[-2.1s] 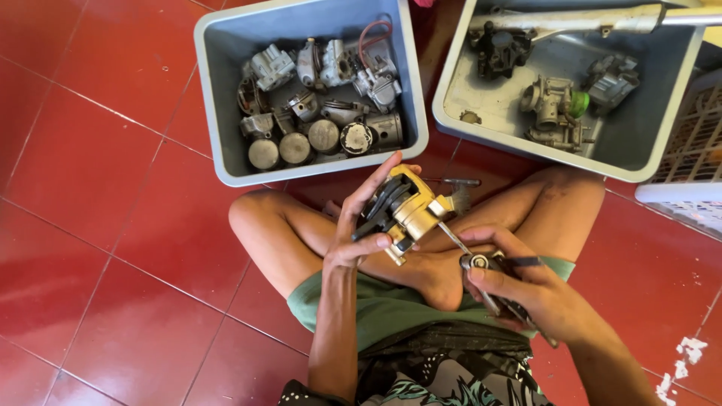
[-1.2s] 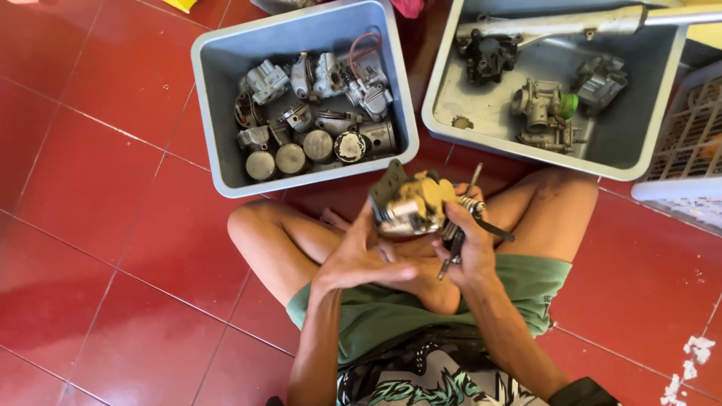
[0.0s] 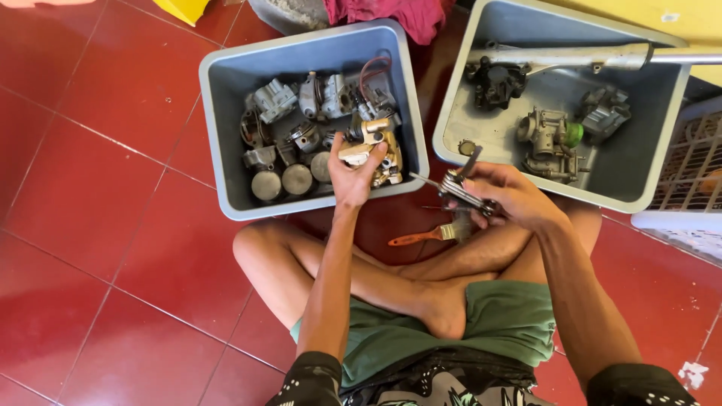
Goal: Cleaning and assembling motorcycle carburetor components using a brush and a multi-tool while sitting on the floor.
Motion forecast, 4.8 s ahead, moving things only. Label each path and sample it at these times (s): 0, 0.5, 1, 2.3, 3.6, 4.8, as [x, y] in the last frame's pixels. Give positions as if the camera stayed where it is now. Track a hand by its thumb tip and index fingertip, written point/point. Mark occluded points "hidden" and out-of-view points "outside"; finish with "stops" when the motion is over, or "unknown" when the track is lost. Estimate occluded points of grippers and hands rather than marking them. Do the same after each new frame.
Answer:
folding multi-tool: [468, 195] [457, 186] [460, 183] [458, 159] [460, 161] [460, 173]
left hand: [379, 151]/[357, 140] [380, 161]/[357, 149] [385, 158]/[364, 148] [367, 142]/[348, 134] stops
right hand: [461, 184]/[453, 184] [451, 176]/[449, 185] [454, 174]/[450, 185] [491, 135]/[470, 139] [468, 171]/[471, 139] [480, 177]/[485, 159]

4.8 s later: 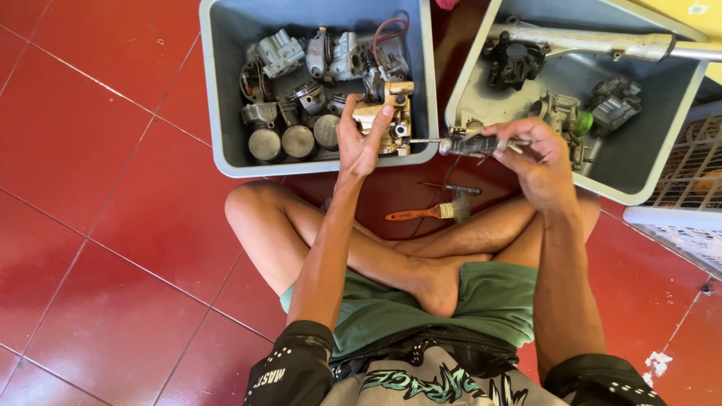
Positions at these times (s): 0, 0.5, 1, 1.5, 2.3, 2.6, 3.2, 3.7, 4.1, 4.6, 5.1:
gold brake caliper: [386, 116] [388, 119] [385, 118] [384, 116] [384, 143] [389, 174] [383, 177] [378, 178] [380, 184] [374, 181] [384, 186]
folding multi-tool: [474, 145] [470, 152] [470, 136] [470, 134] [480, 167] [486, 197] [483, 193] [479, 195] [475, 194] [477, 177] [486, 183]
left hand: [383, 107]/[367, 100] [393, 112]/[375, 101] [387, 108]/[371, 98] [376, 111]/[365, 100] [383, 141]/[361, 126] [387, 179]/[369, 165] [380, 180]/[368, 162] [371, 182]/[361, 166] [374, 184]/[366, 166] [368, 178]/[363, 165] [376, 182]/[371, 165]
right hand: [495, 152]/[503, 133] [500, 128]/[491, 164] [486, 155]/[490, 130] [493, 133]/[490, 118] [521, 164]/[498, 168] [531, 190]/[496, 178] [528, 183]/[508, 165] [517, 186]/[495, 177] [506, 184]/[493, 176] [493, 205]/[488, 196] [467, 207]/[477, 235]

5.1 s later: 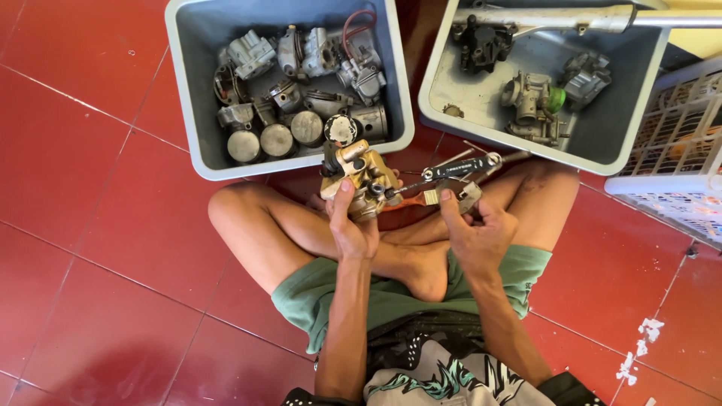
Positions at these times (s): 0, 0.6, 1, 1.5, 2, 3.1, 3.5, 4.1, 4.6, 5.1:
gold brake caliper: [361, 178] [366, 176] [373, 181] [373, 183] [362, 186] [366, 194] [366, 192] [370, 187] [381, 187] [368, 181]
folding multi-tool: [463, 168] [461, 149] [475, 149] [479, 143] [466, 148] [464, 169] [461, 167] [471, 177] [478, 188] [467, 202]
left hand: [352, 174]/[347, 159] [352, 173]/[335, 169] [364, 180]/[353, 172] [359, 185]/[366, 166] [348, 187]/[330, 164] [350, 196]/[330, 169] [351, 193]/[343, 170] [361, 186]/[362, 168] [373, 185]/[362, 150] [351, 182]/[354, 161]
right hand: [446, 193]/[458, 220] [479, 179]/[455, 166] [471, 169]/[482, 167] [479, 166]/[509, 170] [498, 159]/[489, 162] [469, 161]/[486, 149] [480, 158]/[484, 168] [498, 189]/[504, 155] [505, 202]/[517, 190] [500, 205]/[510, 160]

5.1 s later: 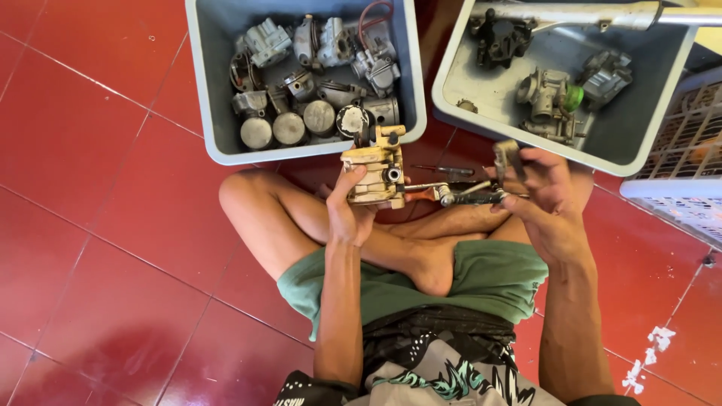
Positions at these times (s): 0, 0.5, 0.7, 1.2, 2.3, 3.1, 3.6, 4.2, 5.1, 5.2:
gold brake caliper: [377, 169] [398, 142] [405, 134] [400, 139] [394, 145] [403, 153] [402, 155] [396, 148] stops
folding multi-tool: [476, 194] [492, 171] [505, 164] [517, 160] [505, 160] [510, 170] [508, 173] [509, 188] [507, 163] [504, 160]
left hand: [360, 169]/[365, 150] [392, 144]/[384, 100] [400, 140]/[392, 98] [393, 141]/[373, 130] [390, 153]/[403, 130] [400, 156]/[400, 138] [399, 163]/[388, 114] [392, 157]/[402, 133] [387, 162]/[390, 129] [388, 159]/[388, 124]
right hand: [509, 198]/[522, 152] [552, 149]/[515, 136] [559, 156]/[510, 165] [535, 179]/[547, 147] [562, 174]/[557, 158] [524, 188]/[539, 152] [542, 163]/[541, 184] [561, 198]/[558, 155] [583, 181]/[574, 163] [561, 165]/[585, 119]

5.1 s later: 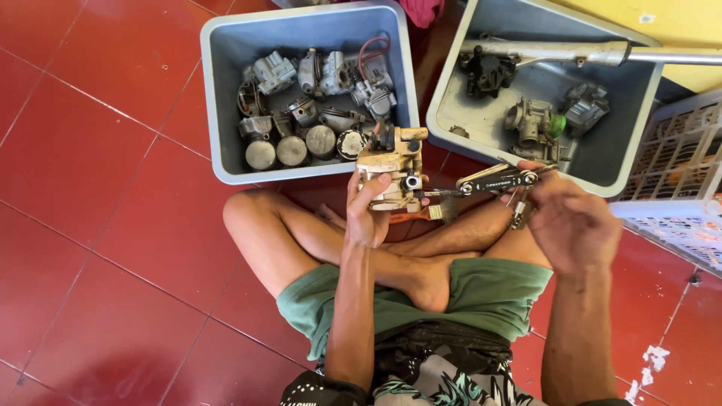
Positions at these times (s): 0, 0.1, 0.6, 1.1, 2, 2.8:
gold brake caliper: [393, 169] [392, 168] [403, 175] [409, 173] [399, 173] [400, 174]
folding multi-tool: [496, 182] [494, 180] [501, 194] [506, 197] [494, 202] [495, 195]
left hand: [386, 180]/[388, 150] [386, 178]/[386, 146] [397, 182]/[390, 131] [410, 186]/[391, 128] [397, 187]/[382, 131] [398, 188]/[386, 133]
right hand: [567, 199]/[558, 182] [547, 184]/[567, 143] [523, 196]/[507, 182] [550, 175]/[527, 170] [541, 184]/[514, 207] [549, 184]/[540, 192]

